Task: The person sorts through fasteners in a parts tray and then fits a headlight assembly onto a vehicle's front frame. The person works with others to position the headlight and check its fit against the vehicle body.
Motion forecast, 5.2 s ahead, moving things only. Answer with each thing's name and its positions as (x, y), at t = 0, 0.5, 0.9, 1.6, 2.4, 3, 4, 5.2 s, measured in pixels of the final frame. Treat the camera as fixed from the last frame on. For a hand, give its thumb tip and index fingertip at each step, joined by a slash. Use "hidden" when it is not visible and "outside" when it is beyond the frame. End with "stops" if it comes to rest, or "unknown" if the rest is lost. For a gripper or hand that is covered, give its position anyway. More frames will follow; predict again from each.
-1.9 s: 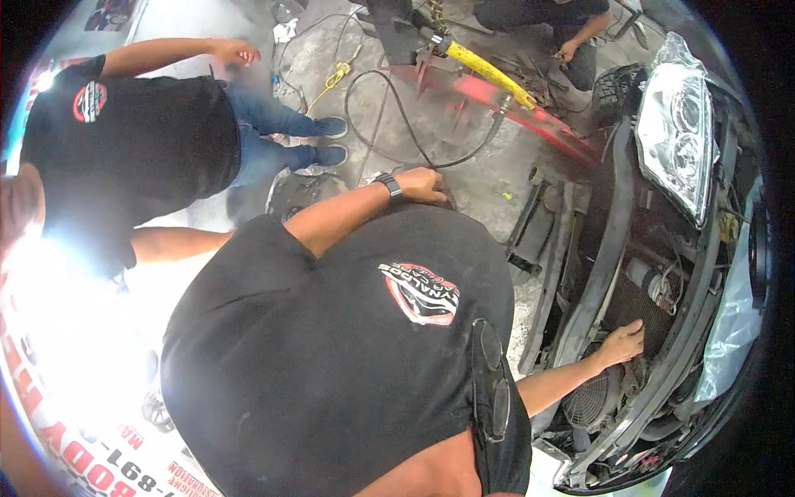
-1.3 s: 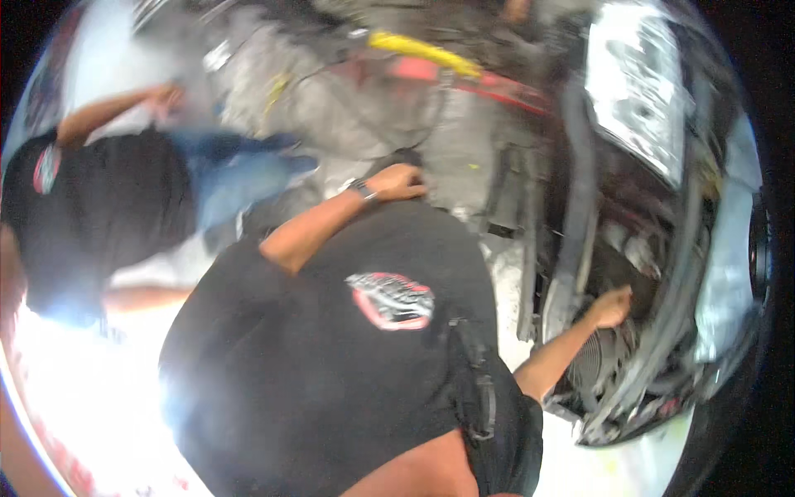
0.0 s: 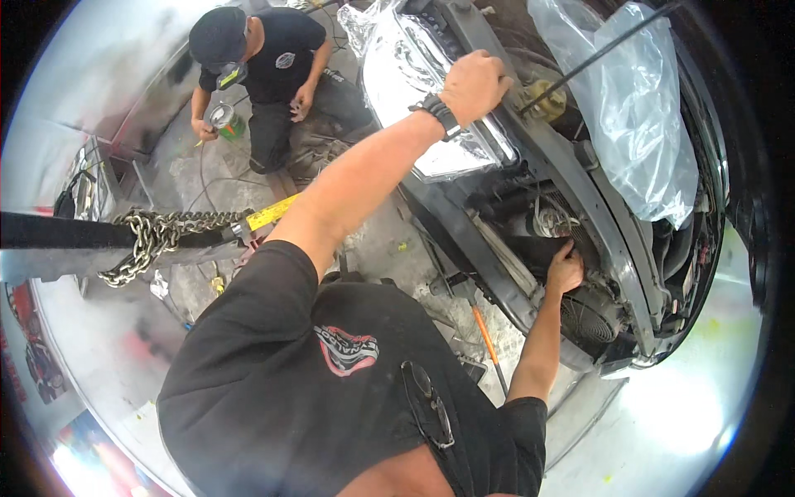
left hand: (512, 80)/(498, 76) (501, 70)/(493, 64) (404, 186)/(393, 168) (317, 336)/(317, 341) (269, 287)/(269, 291) (254, 274)/(253, 280) (357, 205)/(356, 190) (417, 133)/(415, 145)
right hand: (569, 238)/(568, 254) (565, 234)/(568, 245) (568, 232)/(570, 242) (569, 219)/(571, 226) (404, 300)/(416, 296) (363, 311)/(368, 316) (505, 141)/(536, 143) (485, 107)/(508, 97)

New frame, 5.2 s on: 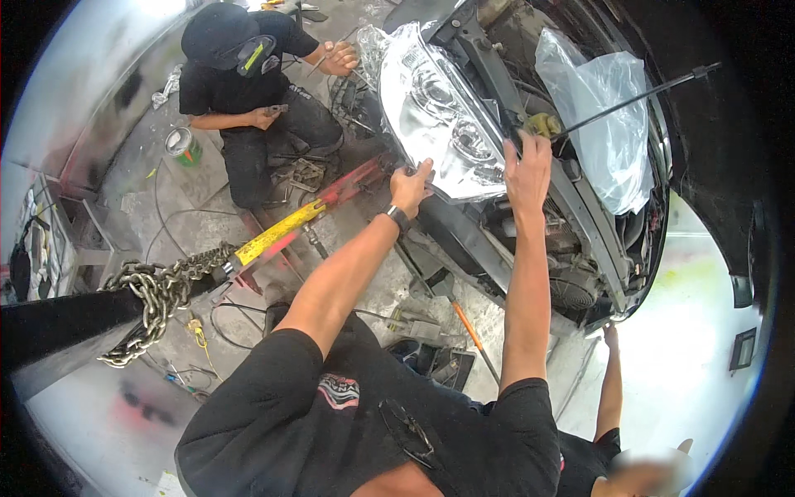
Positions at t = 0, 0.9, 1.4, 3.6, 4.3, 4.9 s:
plastic-wrapped chrome headlight assembly: (441, 114) (445, 117) (446, 116) (477, 129) (476, 110) (474, 106)
left hand: (429, 158)/(417, 166) (434, 166)/(419, 170) (440, 164)/(420, 169) (470, 198)/(460, 173) (470, 199)/(467, 179) (473, 192)/(470, 173)
right hand: (507, 142)/(523, 133) (458, 24)/(462, 21) (481, 33)/(486, 27) (556, 153)/(574, 140) (572, 155)/(587, 140) (567, 154)/(582, 139)

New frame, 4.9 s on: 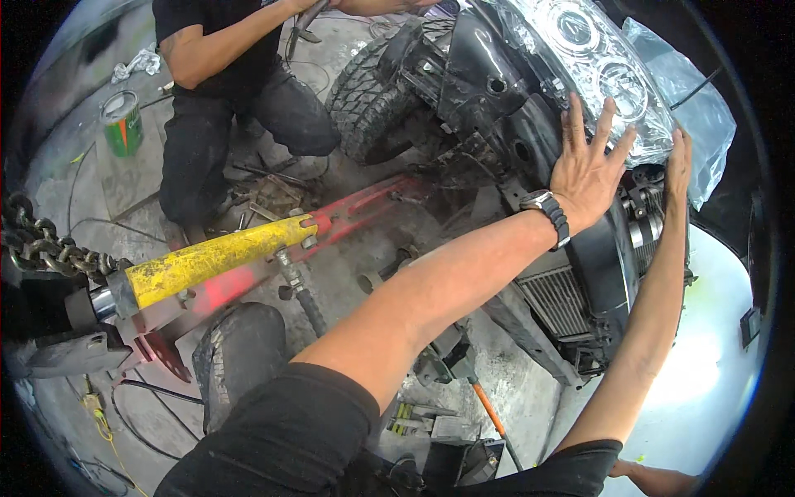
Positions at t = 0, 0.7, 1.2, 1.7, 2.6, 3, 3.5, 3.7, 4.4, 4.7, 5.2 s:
left hand: (619, 166)/(628, 129) (633, 166)/(634, 114) stops

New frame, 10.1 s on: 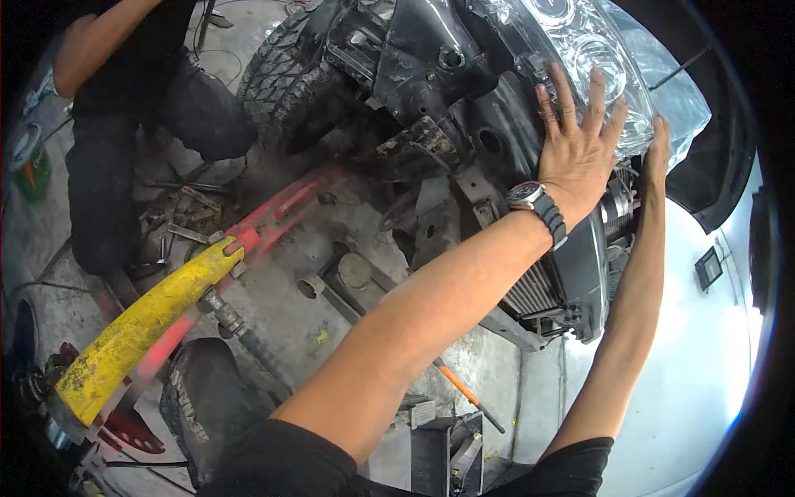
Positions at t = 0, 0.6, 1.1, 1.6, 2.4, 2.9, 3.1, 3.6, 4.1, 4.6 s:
plastic-wrapped chrome headlight assembly: (575, 43) (571, 33) (574, 40) (591, 47) (591, 45) (587, 95) (578, 100) (577, 83) (705, 154) (705, 154)
left hand: (614, 156)/(624, 104) (619, 159)/(625, 108) (611, 153)/(623, 110) (608, 152)/(621, 106) (610, 154)/(622, 106) (375, 307)/(372, 300) (347, 379)/(342, 371) (345, 379)/(342, 366) (339, 366)/(334, 358) (345, 371)/(341, 364)
right hand: (659, 119)/(650, 106) (663, 124)/(652, 112) (662, 120)/(655, 111) (654, 115)/(649, 103) (656, 115)/(647, 104) (655, 119)/(651, 109) (657, 115)/(649, 103) (650, 118)/(650, 111) (569, 223)/(602, 207) (349, 444)/(368, 431)

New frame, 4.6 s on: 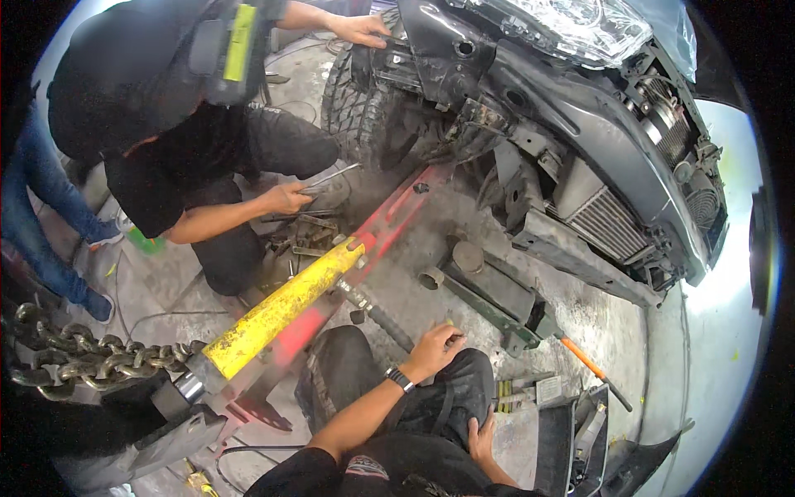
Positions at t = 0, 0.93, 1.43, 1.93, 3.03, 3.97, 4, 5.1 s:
left hand: (462, 337)/(459, 332) (397, 384)/(386, 372) (391, 389)/(382, 379) (379, 384)/(372, 373) (424, 327)/(401, 315) (435, 321)/(417, 317) (435, 321)/(419, 317) (444, 325)/(430, 314)

